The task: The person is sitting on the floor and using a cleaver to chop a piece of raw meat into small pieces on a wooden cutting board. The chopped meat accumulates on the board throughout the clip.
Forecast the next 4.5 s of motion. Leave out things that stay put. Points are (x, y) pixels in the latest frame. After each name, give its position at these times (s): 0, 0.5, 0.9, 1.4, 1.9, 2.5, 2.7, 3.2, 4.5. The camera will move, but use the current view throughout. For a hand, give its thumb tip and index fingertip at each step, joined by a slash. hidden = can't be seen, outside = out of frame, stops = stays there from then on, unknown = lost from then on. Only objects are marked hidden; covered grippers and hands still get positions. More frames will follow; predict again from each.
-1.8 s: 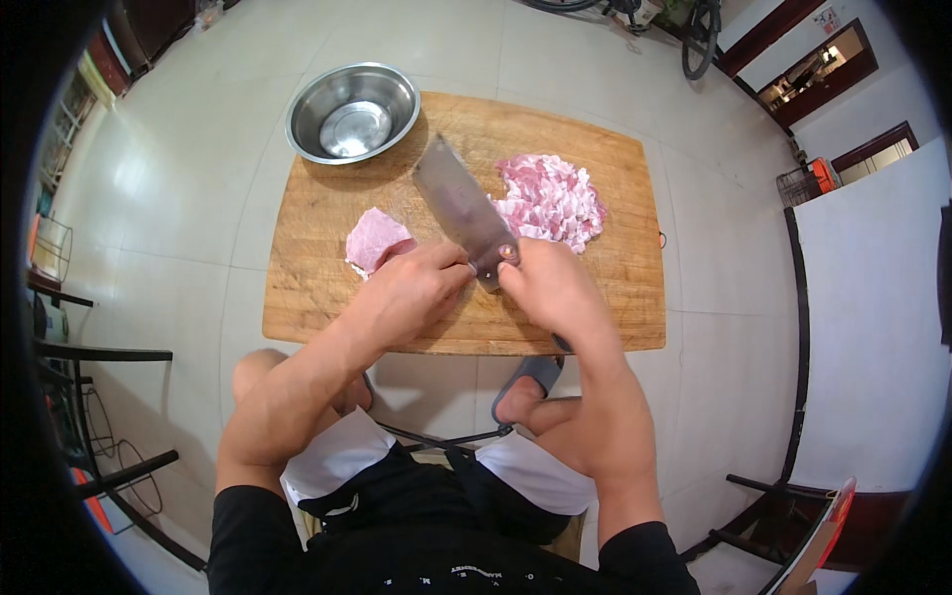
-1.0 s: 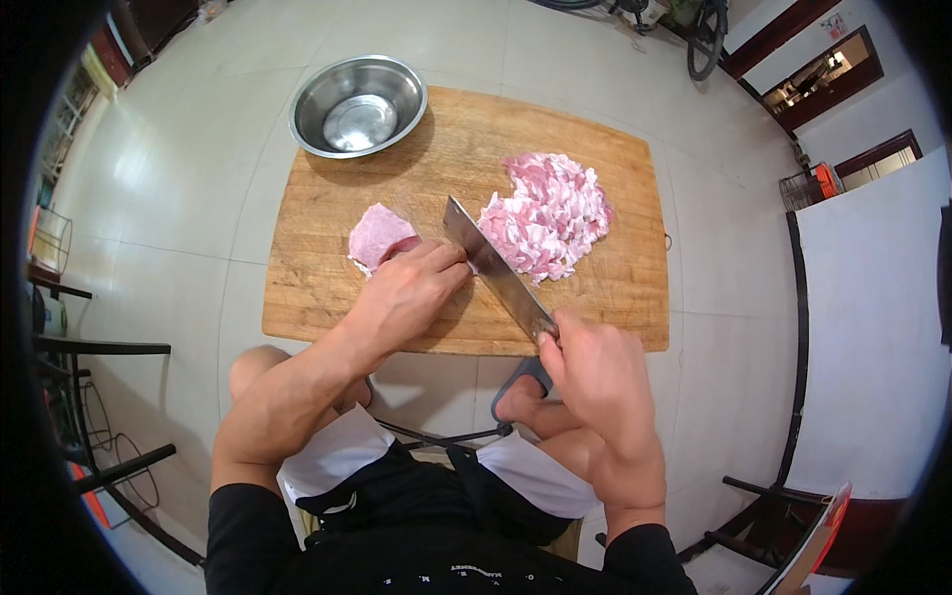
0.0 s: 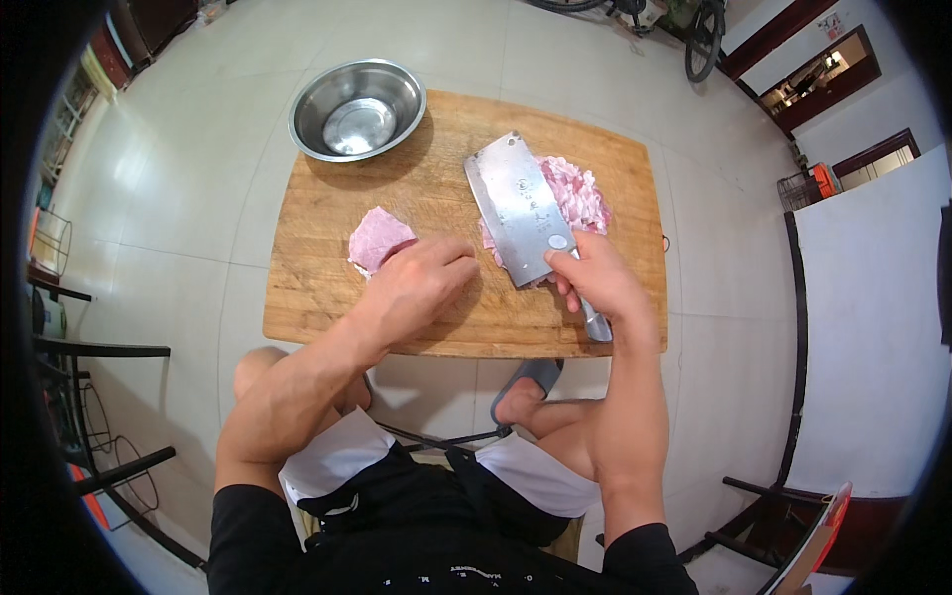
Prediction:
steel cleaver: (519, 208) (499, 238) (500, 263) (474, 235) (514, 204) (505, 266) (500, 268) (481, 207) (485, 253)
right hand: (544, 257)/(548, 268) (539, 307)/(551, 298) (542, 335)/(558, 336) (513, 307)/(528, 311) (543, 253)/(549, 265) (546, 339)/(565, 339) (539, 342)/(555, 344) (509, 270)/(521, 278) (527, 326)/(544, 333)

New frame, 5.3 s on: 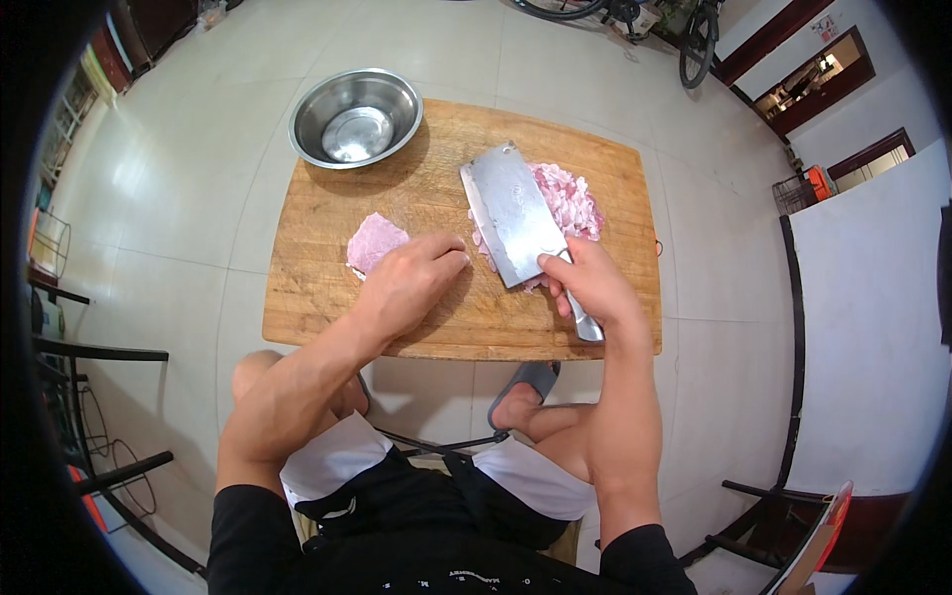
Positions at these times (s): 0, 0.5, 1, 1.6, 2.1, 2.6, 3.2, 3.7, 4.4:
steel cleaver: (513, 214) (506, 264) (492, 270) (505, 213) (512, 260) (494, 273) (510, 214) (496, 264) (467, 216)
right hand: (538, 259)/(543, 273) (547, 328)/(565, 329) (530, 340)/(547, 343) (531, 262)/(535, 272) (549, 326)/(568, 327) (534, 346)/(553, 348) (534, 260)/(537, 270) (540, 334)/(559, 333) (501, 272)/(516, 279)

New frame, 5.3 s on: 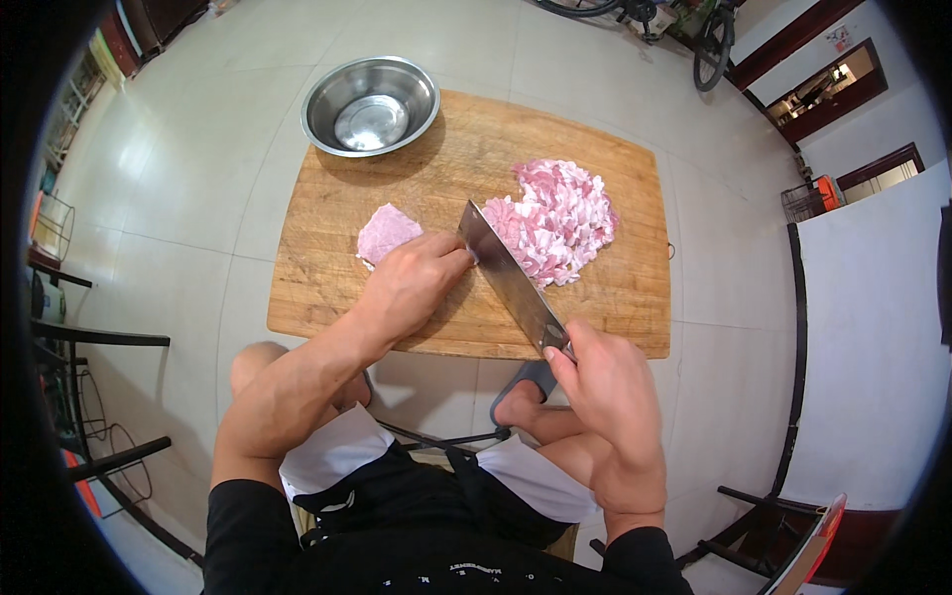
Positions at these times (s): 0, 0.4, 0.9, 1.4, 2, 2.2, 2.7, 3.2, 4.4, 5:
steel cleaver: (510, 280) (517, 283) (475, 229) (524, 221) (507, 282) (501, 276) (473, 222) (531, 214) (493, 216) (568, 223)
slab of raw pink meat: (387, 234) (387, 234) (387, 234) (387, 234) (387, 234) (387, 234) (387, 234) (387, 234) (387, 234) (417, 242)
left hand: (458, 275)/(465, 265) (460, 275)/(463, 266) (459, 276)/(462, 269) (452, 277)/(462, 265) (447, 279)/(457, 266) (450, 279)/(456, 269) (451, 278)/(458, 270) (466, 262)/(476, 250) (469, 267)/(471, 260) (432, 246)/(431, 211)
right hand: (552, 349)/(572, 351) (559, 357)/(581, 359) (512, 300)/(531, 301) (551, 284)/(561, 290) (551, 354)/(570, 360) (544, 348)/(561, 357) (505, 285)/(520, 293) (555, 275)/(564, 285) (523, 272)/(535, 281) (591, 288)/(597, 296)

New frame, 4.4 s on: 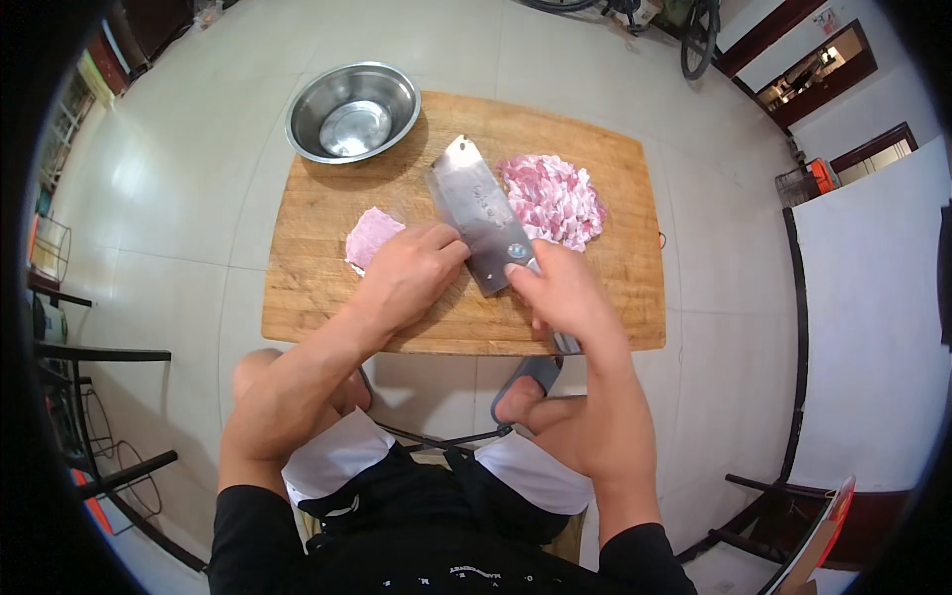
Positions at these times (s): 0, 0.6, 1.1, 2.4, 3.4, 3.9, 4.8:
steel cleaver: (479, 214) (555, 217) (506, 216) (488, 270) (457, 234) (492, 255) (507, 225)
slab of raw pink meat: (372, 237) (404, 243) (395, 234) (449, 261) (436, 275) (447, 264) (469, 243)
left hand: (458, 267)/(460, 259) (420, 247)/(417, 212) (388, 246)/(385, 203) (443, 276)/(442, 263) (419, 281)/(423, 272) (414, 266)/(410, 255) (459, 257)/(456, 239)
right hand: (511, 269)/(525, 277) (581, 281)/(588, 290) (537, 290)/(537, 291) (544, 336)/(563, 340) (513, 294)/(528, 293) (548, 321)/(560, 320) (545, 296)/(563, 301)

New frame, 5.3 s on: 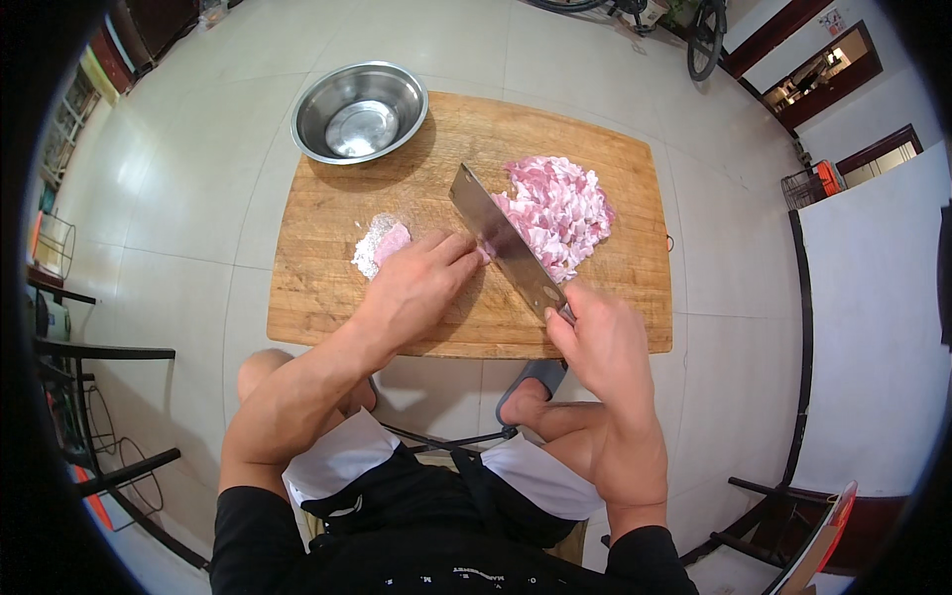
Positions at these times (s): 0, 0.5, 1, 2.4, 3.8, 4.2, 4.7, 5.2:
steel cleaver: (506, 242) (509, 266) (483, 207) (502, 264) (503, 251) (493, 255) (488, 207) (530, 233)
right hand: (551, 311)/(570, 315) (563, 333)/(576, 339) (526, 269)/(538, 272) (550, 336)/(568, 338) (549, 317)/(565, 315) (538, 325)/(550, 330) (521, 261)/(528, 266) (566, 300)/(580, 299)

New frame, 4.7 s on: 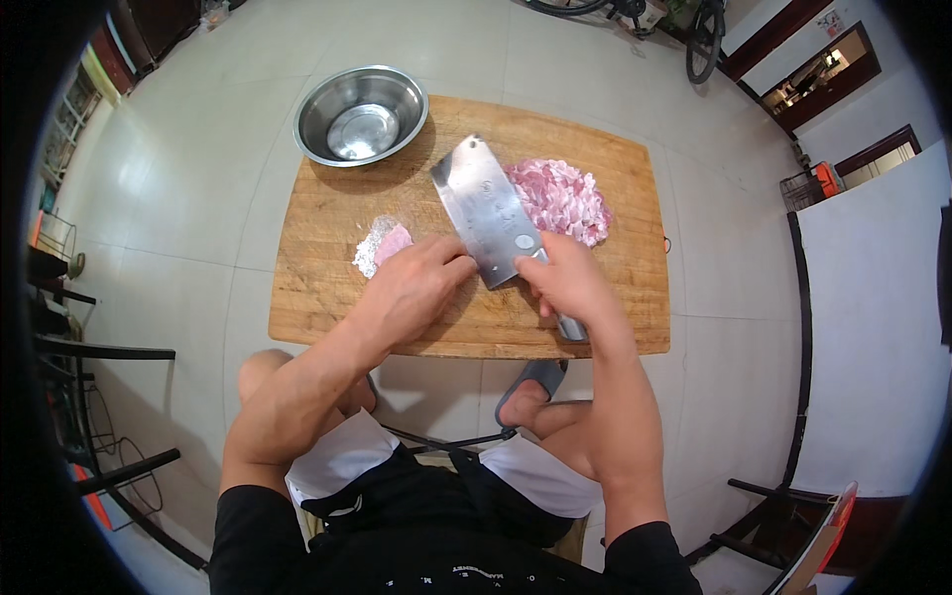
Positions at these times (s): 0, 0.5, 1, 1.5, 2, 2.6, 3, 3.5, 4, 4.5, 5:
steel cleaver: (485, 210) (526, 234) (500, 263) (490, 206) (505, 247) (468, 236) (510, 213) (519, 241) (492, 271) (459, 229) (525, 217)
right hand: (518, 262)/(525, 267) (562, 300)/(576, 299) (545, 334)/(560, 336) (524, 260)/(531, 265) (545, 314)/(562, 315) (515, 299)/(527, 301) (538, 263)/(543, 270) (557, 312)/(577, 316) (537, 341)/(553, 346) (502, 292)/(517, 293) (556, 265)/(561, 272)

